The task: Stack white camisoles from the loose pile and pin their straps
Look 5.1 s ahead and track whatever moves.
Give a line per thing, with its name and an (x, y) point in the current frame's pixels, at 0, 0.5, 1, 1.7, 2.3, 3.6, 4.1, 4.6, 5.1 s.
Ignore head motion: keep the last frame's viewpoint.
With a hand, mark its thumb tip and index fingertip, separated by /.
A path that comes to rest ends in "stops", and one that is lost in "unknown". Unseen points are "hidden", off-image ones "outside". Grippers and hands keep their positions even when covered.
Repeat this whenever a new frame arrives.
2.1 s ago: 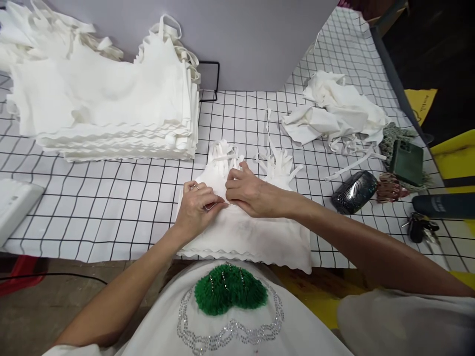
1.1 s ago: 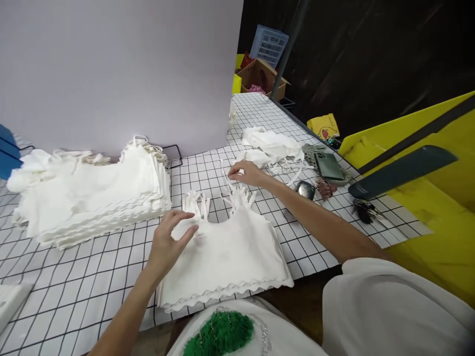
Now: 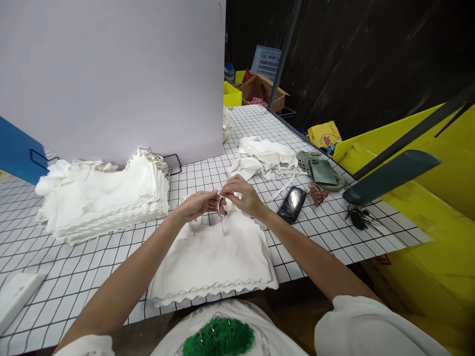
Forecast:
left hand: (220, 189)/(225, 203) (216, 224)/(216, 231) (227, 222)/(226, 228) (232, 237)/(228, 234) (230, 234)/(230, 238) (232, 236)/(228, 239) (228, 265)/(228, 235) (164, 265)/(154, 271) (171, 257)/(163, 259)
right hand: (222, 192)/(220, 197) (239, 199)/(238, 201) (224, 222)/(222, 224) (236, 219)/(237, 222) (232, 230)/(233, 234) (227, 182)/(239, 186) (227, 246)/(219, 222) (256, 244)/(266, 244) (244, 248)/(253, 247)

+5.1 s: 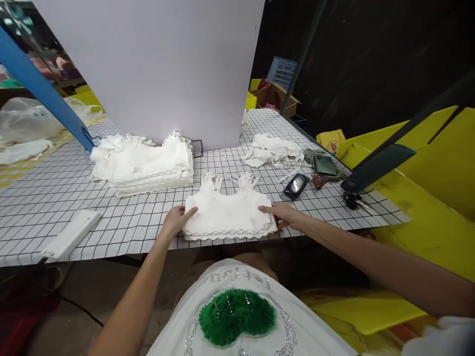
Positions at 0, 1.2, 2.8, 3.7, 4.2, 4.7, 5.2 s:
small stack of white camisoles: (229, 214) (139, 97) (149, 152) stops
single white camisole: (257, 157) (257, 157) (257, 156) (246, 187) (237, 207) (195, 226) (189, 213)
left hand: (199, 210)/(190, 214) (94, 97)/(91, 101) unknown
right hand: (256, 209)/(262, 212) (181, 96)/(181, 96) (258, 148)/(259, 151) (242, 133)/(245, 145) (254, 168)/(254, 162) (278, 165)/(272, 161) (234, 179)/(233, 182)

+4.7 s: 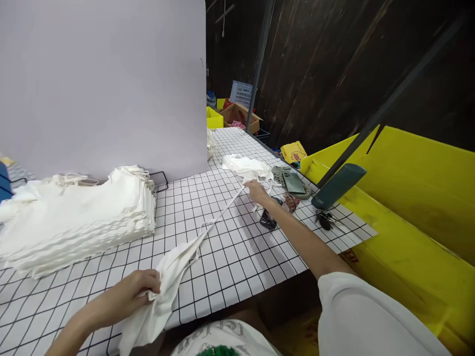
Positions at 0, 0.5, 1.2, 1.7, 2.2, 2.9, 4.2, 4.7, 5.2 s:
single white camisole: (162, 289) (155, 271) (145, 272) (117, 318) (159, 318) (192, 249) (149, 262) (155, 283) (169, 278)
left hand: (152, 300)/(152, 311) (161, 250)/(166, 241) (150, 254)/(147, 247) (160, 244)/(159, 235) (185, 247)/(179, 250) (167, 236)/(171, 238) (141, 213)/(158, 212) (172, 205)/(161, 230) (154, 224)/(162, 231)
right hand: (249, 191)/(244, 186) (203, 219)/(203, 223) (182, 239)/(183, 239) (158, 236)/(165, 242) (171, 227)/(184, 233) (197, 198)/(201, 201) (172, 213)/(174, 216) (169, 223)/(170, 236) (203, 218)/(210, 220)

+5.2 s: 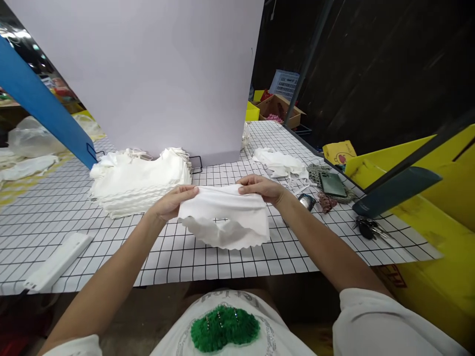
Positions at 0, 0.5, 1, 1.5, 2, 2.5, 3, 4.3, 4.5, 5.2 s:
single white camisole: (224, 213) (226, 219) (226, 216) (226, 193) (216, 168) (211, 157) (216, 165) (228, 231) (226, 233) (226, 238)
left hand: (200, 190)/(203, 199) (223, 229)/(221, 230) (237, 228)/(235, 231) (207, 175)/(210, 174) (184, 153)/(181, 161) (155, 129)/(148, 141) (152, 129)/(144, 154) (180, 260)/(196, 253) (184, 265)/(189, 258) (200, 232)/(193, 232)
right hand: (239, 193)/(243, 197) (243, 210)/(245, 210) (246, 202)/(245, 201) (251, 170)/(260, 170) (278, 141)/(274, 147) (288, 141)/(284, 132) (288, 156)/(279, 157) (280, 252)/(277, 260) (279, 251)/(271, 248) (261, 233)/(260, 227)

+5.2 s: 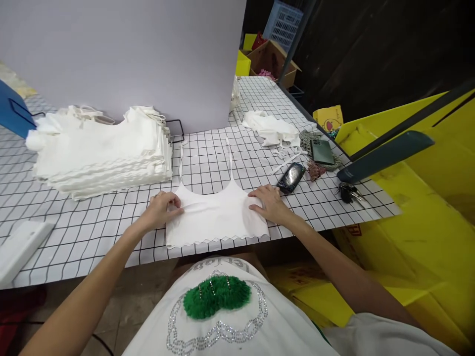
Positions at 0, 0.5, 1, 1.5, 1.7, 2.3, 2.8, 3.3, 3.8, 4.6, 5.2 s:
single white camisole: (215, 216) (208, 215) (208, 215) (206, 217) (205, 216) (162, 221) (202, 227) (201, 229) (199, 225) (189, 221) (193, 208)
left hand: (185, 209)/(178, 209) (181, 223)/(187, 206) (180, 213)/(186, 203) (188, 208)/(190, 196) (188, 209)/(190, 196) (179, 193)/(194, 196) (187, 194)/(194, 192) (184, 191)/(185, 195) (177, 187)/(178, 188) (187, 202)/(188, 202) (184, 193)/(184, 193)
right hand: (250, 204)/(249, 198) (237, 224)/(232, 201) (215, 176)/(214, 180) (181, 169)/(179, 166) (186, 150)/(181, 146) (182, 167)/(177, 167) (190, 202)/(193, 204) (183, 214)/(194, 210) (194, 218)/(202, 230) (186, 193)/(190, 189) (184, 184)/(187, 188)

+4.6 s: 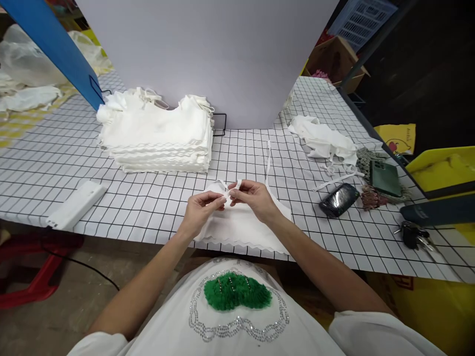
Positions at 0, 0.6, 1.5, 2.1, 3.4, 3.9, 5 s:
single white camisole: (241, 223) (243, 218) (245, 225) (244, 227) (243, 223) (244, 219) (252, 218)
left hand: (227, 199)/(226, 199) (224, 189)/(223, 189) (225, 205)/(224, 207) (226, 205)/(222, 207) (225, 205)/(221, 208) (216, 206)/(213, 203) (284, 177)/(275, 179)
right hand: (229, 190)/(230, 187) (227, 180)/(228, 184) (227, 195)/(231, 202) (226, 197)/(228, 204) (221, 195)/(225, 194) (212, 162)/(215, 164) (286, 156)/(286, 159)

